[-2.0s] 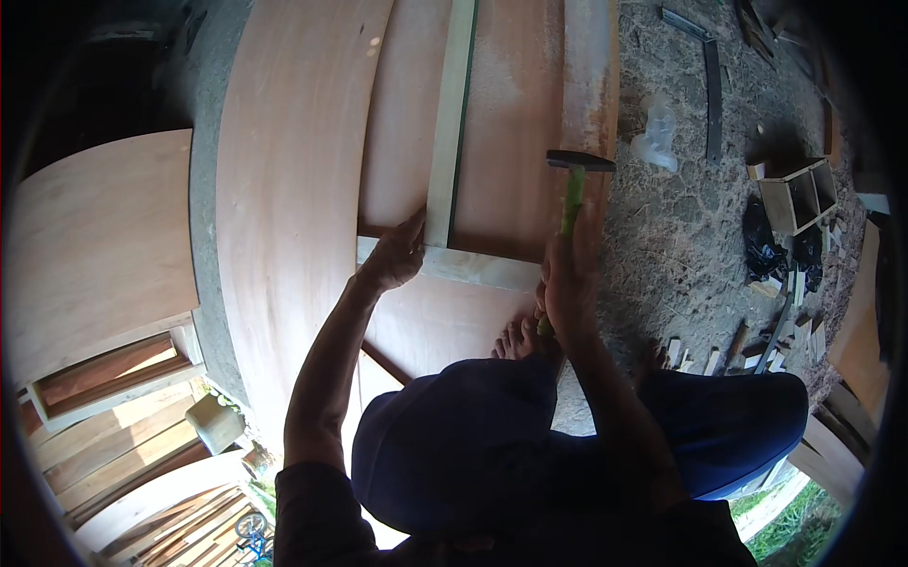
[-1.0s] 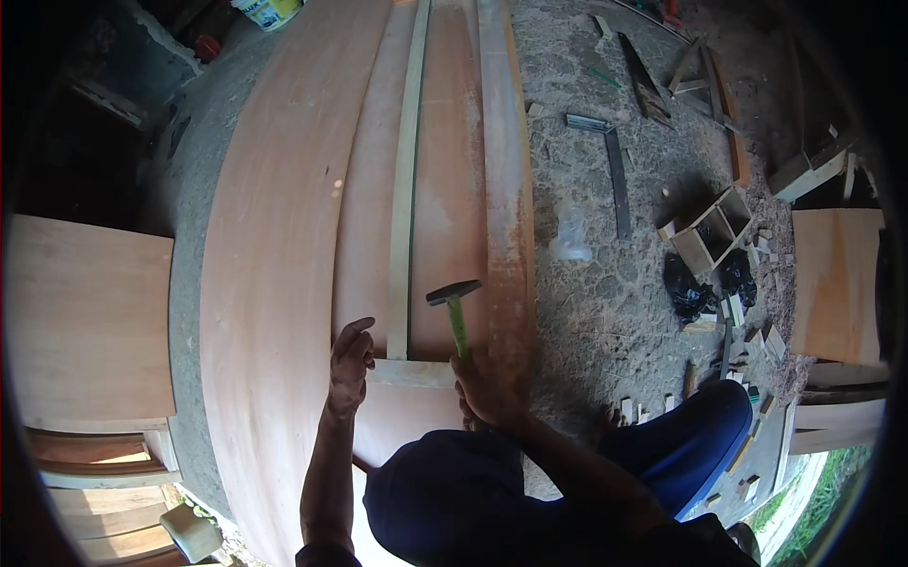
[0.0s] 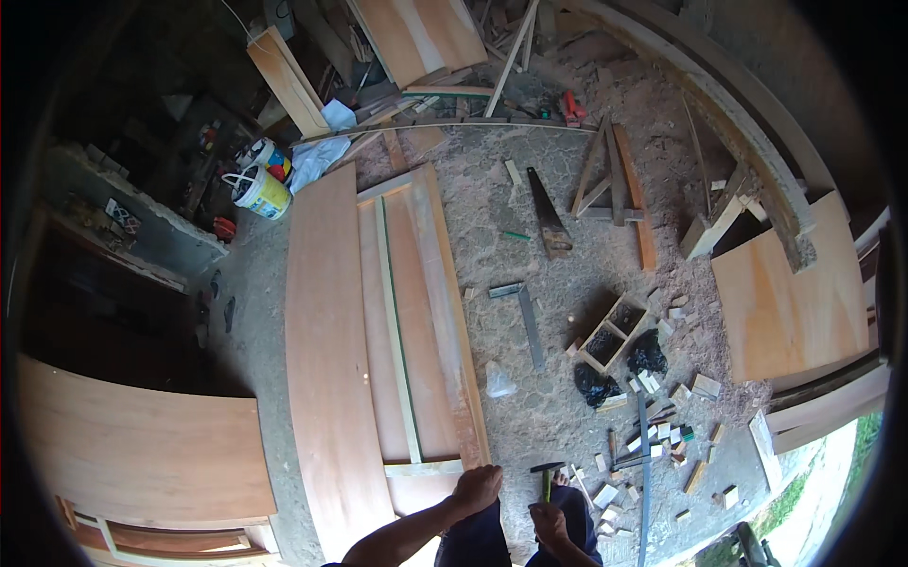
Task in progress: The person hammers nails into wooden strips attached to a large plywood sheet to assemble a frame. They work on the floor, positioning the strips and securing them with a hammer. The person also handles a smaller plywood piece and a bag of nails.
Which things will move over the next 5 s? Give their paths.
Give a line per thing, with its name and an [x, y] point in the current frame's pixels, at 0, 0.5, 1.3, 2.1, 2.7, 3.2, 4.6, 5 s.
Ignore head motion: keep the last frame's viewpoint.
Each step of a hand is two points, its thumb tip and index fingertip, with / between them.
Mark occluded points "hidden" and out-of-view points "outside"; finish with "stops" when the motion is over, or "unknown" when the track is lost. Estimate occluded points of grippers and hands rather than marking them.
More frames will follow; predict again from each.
hammer with green handle: [546, 486] [604, 366] [443, 162] [451, 92] [384, 127] [378, 177] [364, 210] [361, 213]
left hand: [501, 480]/[496, 478] [587, 395]/[592, 388] [472, 204]/[477, 208] [430, 217]/[437, 217] [445, 176]/[449, 173] [397, 200]/[399, 198] [384, 210]/[388, 209] [386, 209]/[391, 210]
right hand: [533, 507]/[531, 505] [581, 422]/[583, 417] [464, 174]/[461, 173] [456, 90]/[449, 91] [394, 117]/[388, 124] [383, 166]/[378, 170] [361, 199]/[361, 211] [359, 202]/[360, 213]

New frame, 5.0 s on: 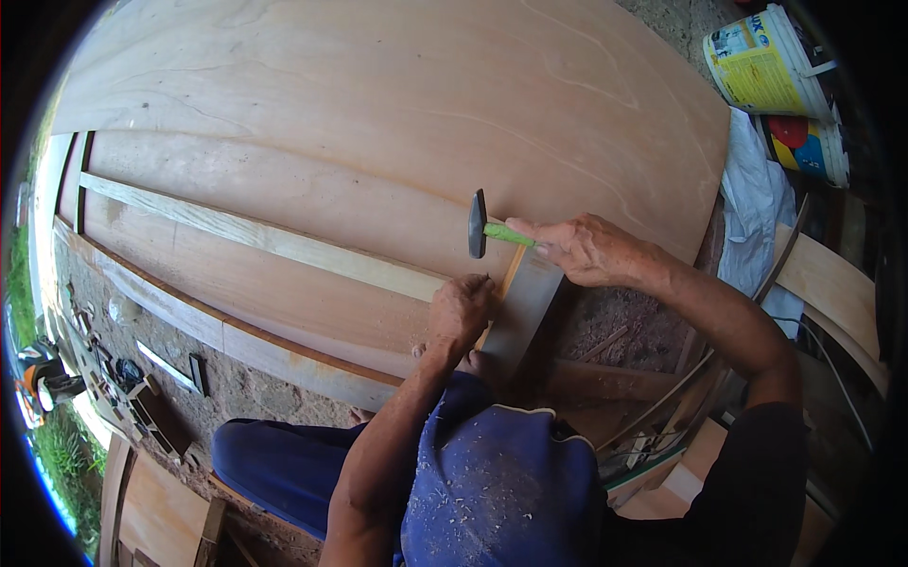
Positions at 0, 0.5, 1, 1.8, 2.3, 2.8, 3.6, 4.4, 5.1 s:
hammer with green handle: [505, 234] [501, 211] [507, 246] [505, 166] [504, 239] [509, 259] [552, 325] [548, 263] [540, 253]
left hand: [488, 285]/[486, 289] [488, 283]/[484, 284] [492, 284]/[490, 290] [492, 286]/[491, 297] [477, 285]/[474, 291] [456, 283]/[455, 311] [396, 283]/[426, 302] [248, 364]/[240, 360] [240, 408]/[243, 403]
right hand: [545, 255]/[511, 227] [541, 241]/[514, 211] [544, 261]/[513, 236] [539, 213]/[520, 176] [542, 260]/[519, 225] [514, 287]/[531, 283] [545, 338]/[550, 336] [520, 298]/[520, 294] [463, 322]/[472, 313]

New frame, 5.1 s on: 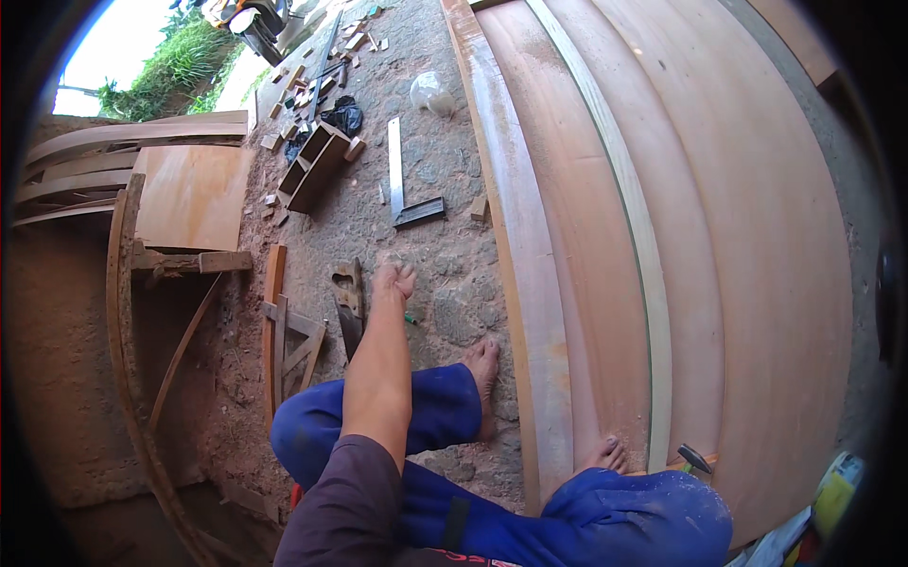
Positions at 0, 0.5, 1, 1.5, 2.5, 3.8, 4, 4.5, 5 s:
hammer with green handle: [688, 465] [682, 482] [675, 485] [631, 504] [675, 507] [698, 486] [696, 482] [726, 468] [726, 468]
long pale wooden strip: [624, 170] [624, 170] [624, 170] [614, 200] [639, 216] [658, 222] [659, 222] stops
small metal nail: [722, 469] [722, 469] [722, 469] [722, 469] [722, 469] [722, 469] [722, 469] [722, 469] [716, 452]
left hand: [395, 263]/[395, 260] [771, 540]/[749, 536] outside [636, 428]/[672, 412] [656, 429]/[680, 418] [657, 475]/[677, 434] [661, 474]/[676, 433] stops
right hand: [607, 442]/[615, 443] [663, 486]/[656, 489] [658, 491]/[650, 494] [622, 515]/[632, 509] [667, 522]/[655, 515] [686, 500]/[676, 506] [686, 495]/[680, 497] [702, 453]/[704, 450] [694, 438]/[694, 433]

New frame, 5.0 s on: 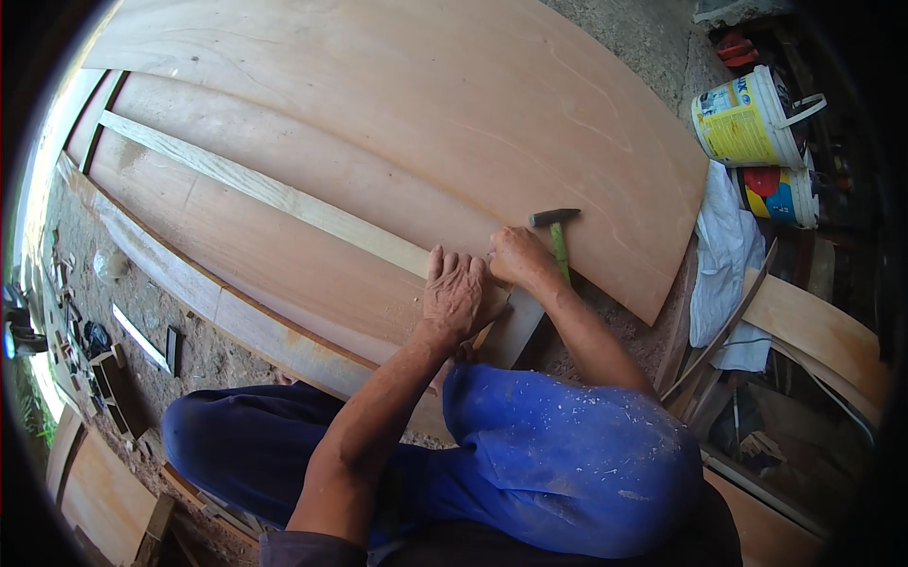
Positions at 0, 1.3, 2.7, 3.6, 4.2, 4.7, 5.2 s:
hammer with green handle: [559, 244] [559, 244] [529, 274] [524, 259] [526, 260] [517, 234] [516, 249]
left hand: [503, 308]/[476, 265] [484, 254]/[485, 248] [455, 270]/[460, 252] [483, 279]/[476, 290] [491, 289]/[484, 297] [496, 292]/[484, 303] [480, 325]/[456, 322]
right hand: [500, 255]/[498, 250] [521, 253]/[520, 236] [550, 302]/[540, 269] [548, 286]/[539, 251] [551, 287]/[540, 256] [549, 261]/[530, 238] [553, 267]/[532, 241]

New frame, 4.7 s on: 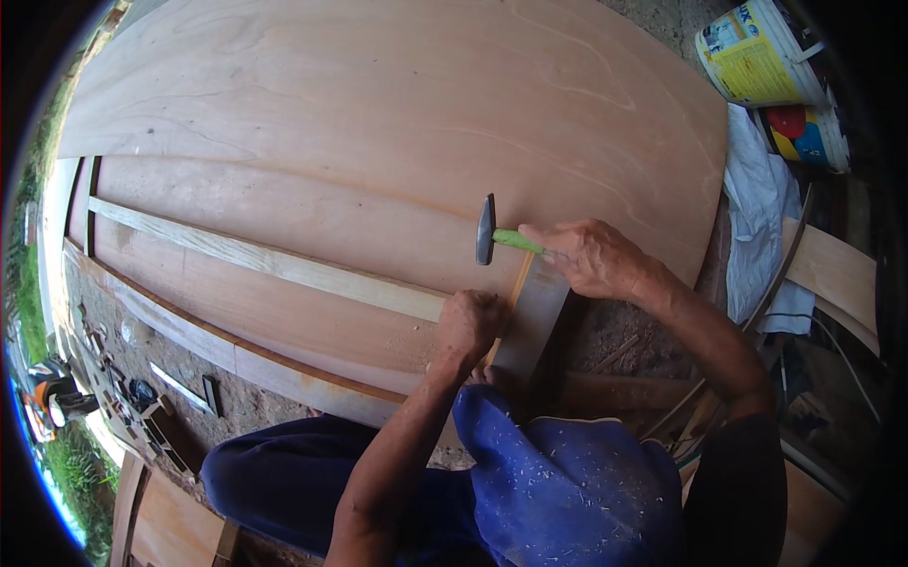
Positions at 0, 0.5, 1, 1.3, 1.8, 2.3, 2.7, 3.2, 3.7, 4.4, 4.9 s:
hammer with green handle: [514, 241] [515, 257] [502, 241] [501, 241] [507, 237] [490, 237] [500, 245] [520, 261] [524, 268] [515, 211] [513, 237]
left hand: [504, 302]/[495, 312] [494, 335]/[472, 331] [493, 335]/[471, 358] [493, 311]/[478, 317] [502, 292]/[496, 289] [486, 291]/[484, 284] [483, 292]/[477, 286] [491, 302]/[474, 294] stops
right hand: [554, 266]/[529, 243] [561, 271]/[533, 245] [534, 247]/[510, 222] [529, 249]/[507, 223] [545, 254]/[535, 224] [530, 253]/[524, 225] [538, 260]/[539, 245] [556, 278]/[558, 262] [559, 272]/[529, 249] [553, 256]/[527, 229] [554, 261]/[523, 236]

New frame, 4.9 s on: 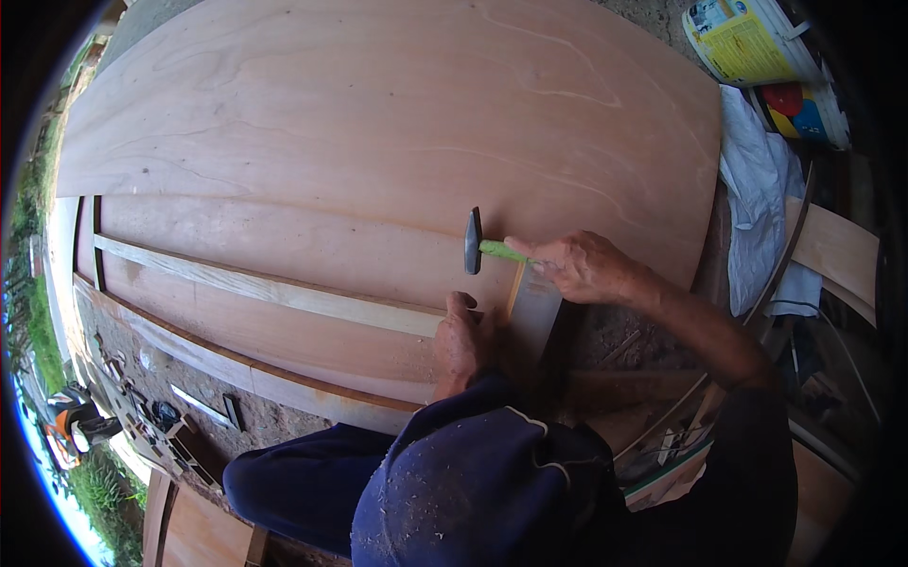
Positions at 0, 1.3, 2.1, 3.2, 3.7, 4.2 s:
hammer with green handle: [501, 251] [480, 288] [541, 359] [541, 325] [467, 280] [508, 289]
left hand: [494, 313]/[470, 308] [440, 304]/[392, 312] [430, 330]/[432, 305] [433, 335]/[434, 309] [430, 334]/[421, 300] [385, 291]/[352, 305]
right hand: [543, 271]/[512, 247] [506, 316]/[513, 302] [549, 361]/[566, 351] [552, 346]/[565, 339] [486, 308]/[494, 297] [511, 310]/[520, 308]

